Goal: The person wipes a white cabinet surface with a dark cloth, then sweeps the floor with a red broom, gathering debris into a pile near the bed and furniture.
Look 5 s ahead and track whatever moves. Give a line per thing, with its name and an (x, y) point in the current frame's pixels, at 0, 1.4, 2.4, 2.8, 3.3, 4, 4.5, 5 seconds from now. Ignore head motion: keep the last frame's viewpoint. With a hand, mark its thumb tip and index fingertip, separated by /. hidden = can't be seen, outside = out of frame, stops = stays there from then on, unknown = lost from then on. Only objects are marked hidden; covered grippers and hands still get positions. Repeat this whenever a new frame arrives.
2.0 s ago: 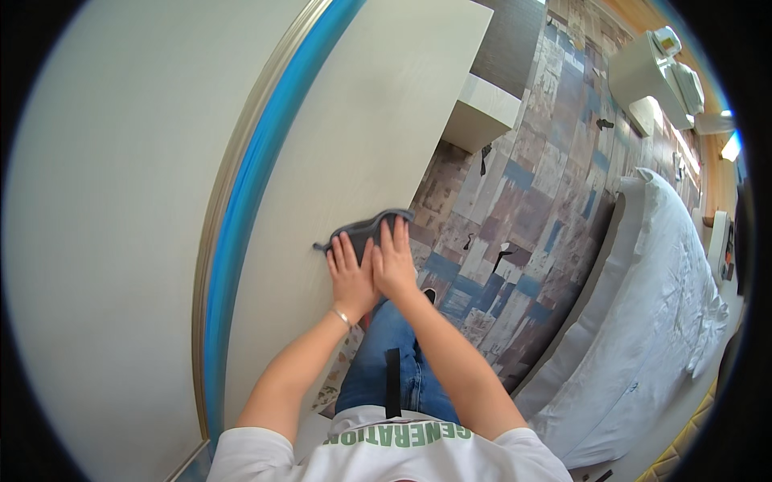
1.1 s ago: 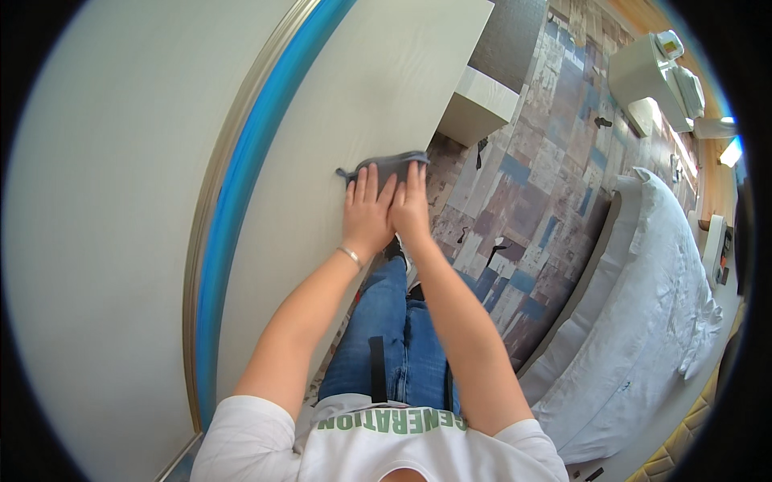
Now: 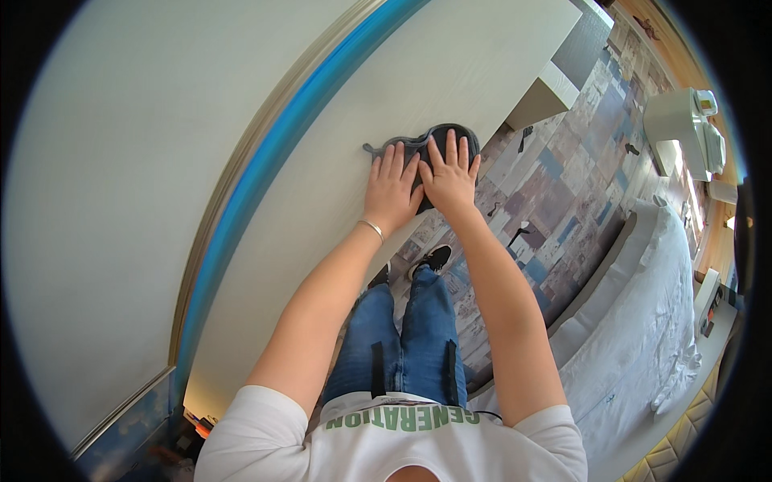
dark gray cloth: (425, 154) (320, 283) (341, 175) (288, 276) (325, 285) (297, 320) (299, 326) (367, 384)
left hand: (421, 186)/(415, 155) (320, 295)/(302, 272) (335, 181)/(320, 154) (287, 285)/(264, 270) (332, 299)/(306, 284) (310, 338)/(282, 321) (305, 347)/(293, 331) (374, 391)/(370, 378)
right hand: (420, 164)/(431, 138) (331, 310)/(323, 287) (342, 213)/(347, 181) (303, 305)/(290, 281) (346, 303)/(331, 280) (317, 335)/(299, 318) (317, 345)/(301, 329) (377, 399)/(370, 388)

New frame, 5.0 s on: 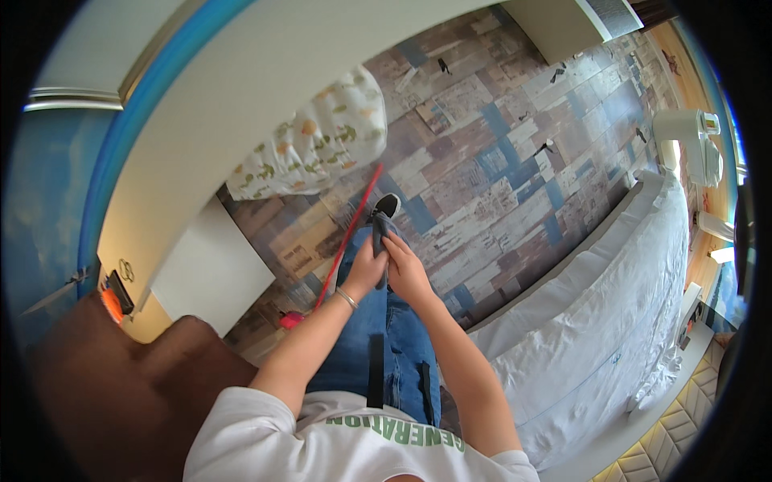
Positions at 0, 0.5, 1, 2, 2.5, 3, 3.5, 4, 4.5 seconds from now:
dark gray cloth: (380, 235) (358, 260) (355, 260) hidden hidden hidden hidden hidden hidden
red broom: (345, 242) (345, 242) (349, 234) (428, 300) (398, 319) (513, 232) (487, 208) (605, 135) (532, 82)
left hand: (386, 248)/(383, 232) (360, 255)/(358, 254) (357, 238)/(346, 234) (445, 305)/(436, 300) (414, 298)/(402, 286) (509, 242)/(499, 236) (481, 219)/(469, 217) (574, 165)/(562, 158) (512, 124)/(498, 108)
right hand: (391, 259)/(384, 239) (363, 267)/(365, 254) (359, 245)/(362, 240) (498, 352)/(484, 347) (416, 335)/(419, 327) (509, 282)/(514, 278) (512, 237)/(511, 227) (611, 195)/(612, 184) (541, 130)/(537, 120)

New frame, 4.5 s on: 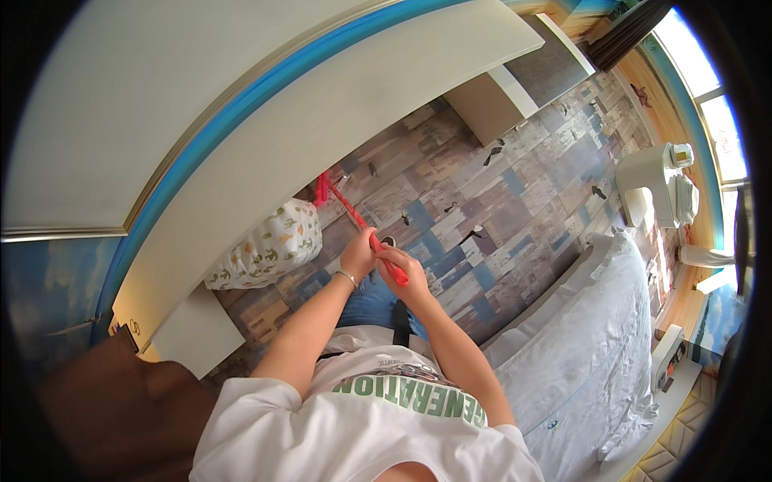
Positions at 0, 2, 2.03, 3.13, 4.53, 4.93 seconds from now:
red broom: (365, 229) (523, 198) (531, 202) (543, 182) (599, 141) (617, 150)
left hand: (385, 246)/(376, 231) (526, 222)/(518, 217) (533, 226)/(526, 221) (542, 208)/(534, 201) (595, 162)/(591, 159) (611, 168)/(609, 165)
right hand: (380, 265)/(380, 255) (551, 218)/(550, 215) (560, 222)/(558, 219) (573, 198)/(572, 199) (627, 152)/(628, 153) (642, 161)/(643, 162)

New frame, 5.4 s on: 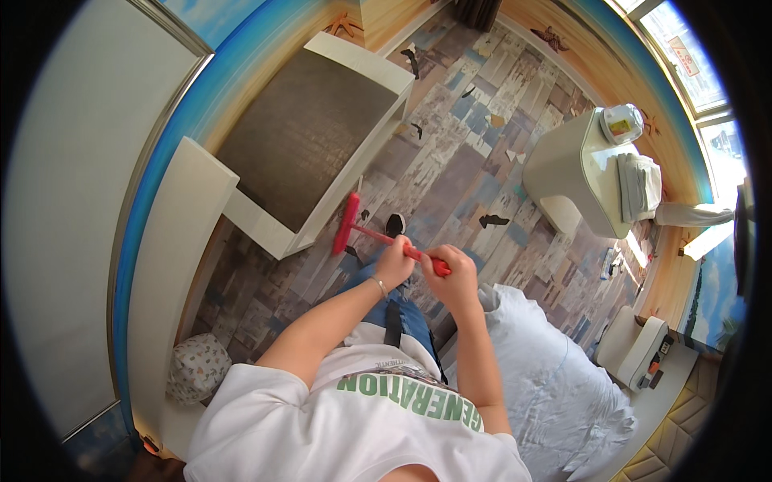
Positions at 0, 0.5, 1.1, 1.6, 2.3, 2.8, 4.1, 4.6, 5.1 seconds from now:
red broom: (394, 243) (425, 212) (467, 150) (459, 147) (495, 122) (504, 116) (480, 111) (497, 123) (491, 117)
left hand: (413, 253)/(409, 247) (446, 223)/(441, 217) (484, 167)/(478, 164) (470, 163)/(465, 160) (502, 136)/(498, 134) (508, 134)/(503, 134) (492, 128)/(484, 133) (509, 136)/(501, 141) (504, 130)/(495, 136)
right hand: (426, 261)/(429, 260) (475, 209)/(470, 205) (500, 160)/(500, 158) (501, 130)/(500, 133) (535, 106)/(537, 115) (539, 109)/(540, 114) (514, 114)/(518, 116) (532, 117)/(534, 118) (528, 111)/(532, 114)

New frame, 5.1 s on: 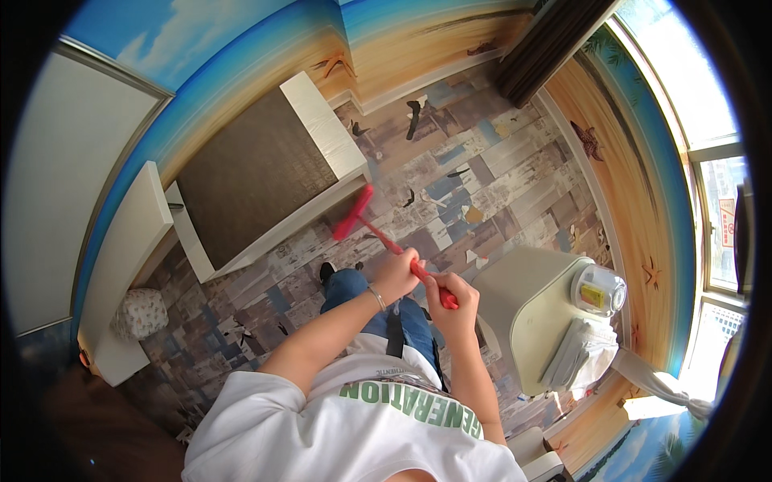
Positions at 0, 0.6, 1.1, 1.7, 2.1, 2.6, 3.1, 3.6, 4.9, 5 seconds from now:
red broom: (403, 254) (443, 227) (426, 239) (388, 255) (456, 248) (429, 278) (452, 247) (469, 178) (368, 64) (377, 62)
left hand: (427, 262)/(415, 263) (461, 242)/(449, 242) (445, 251)/(434, 253) (408, 258)/(400, 259) (467, 263)/(457, 260) (445, 286)/(435, 282) (471, 262)/(460, 258) (485, 203)/(476, 200) (390, 66)/(385, 74) (399, 65)/(393, 73)
right hand: (431, 278)/(434, 283) (452, 263)/(454, 266) (436, 275)/(440, 279) (418, 261)/(418, 266) (478, 278)/(476, 282) (452, 297)/(454, 301) (487, 272)/(483, 280) (492, 197)/(490, 206) (367, 24)/(377, 33) (379, 23)/(390, 31)

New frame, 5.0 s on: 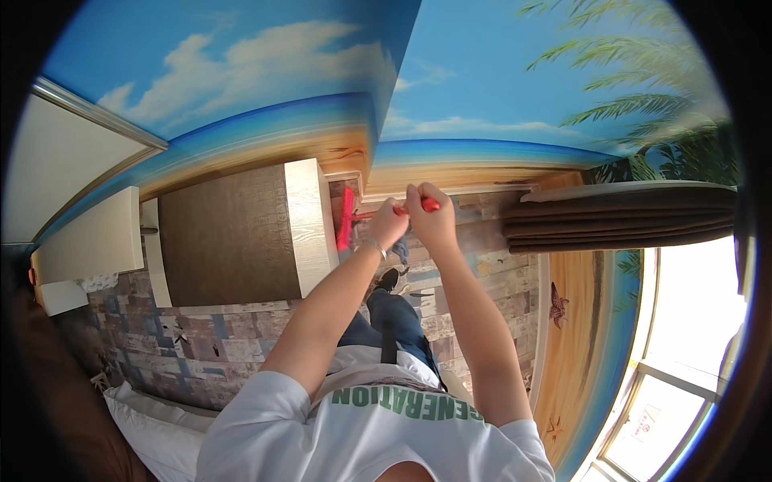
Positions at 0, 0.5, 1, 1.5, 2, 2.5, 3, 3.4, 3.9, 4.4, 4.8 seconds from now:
dark gray cloth: (399, 249) (395, 242) (382, 274) (386, 237) (391, 227) (396, 216) (395, 218) (394, 220) (389, 241) (384, 260) hidden
red broom: (386, 213) (392, 207) (383, 236) (366, 204) (384, 225) (360, 199) (384, 202) (376, 189) (383, 221) (378, 219) (391, 270)
left hand: (410, 209)/(400, 212) (415, 211)/(406, 215) (402, 235)/(398, 235) (393, 197)/(388, 197) (408, 218)/(401, 216) (383, 195)/(376, 193) (406, 202)/(401, 194) (401, 183)/(394, 183) (403, 225)/(399, 220) (403, 219)/(398, 216) (417, 271)/(414, 266)
right hand: (409, 190)/(415, 205) (426, 187)/(425, 206) (403, 218)/(407, 236) (384, 162)/(389, 184) (397, 174)/(405, 200) (371, 165)/(382, 187) (420, 163)/(420, 185) (404, 134)/(404, 159) (415, 212)/(414, 231) (410, 195)/(408, 218) (423, 255)/(420, 274)

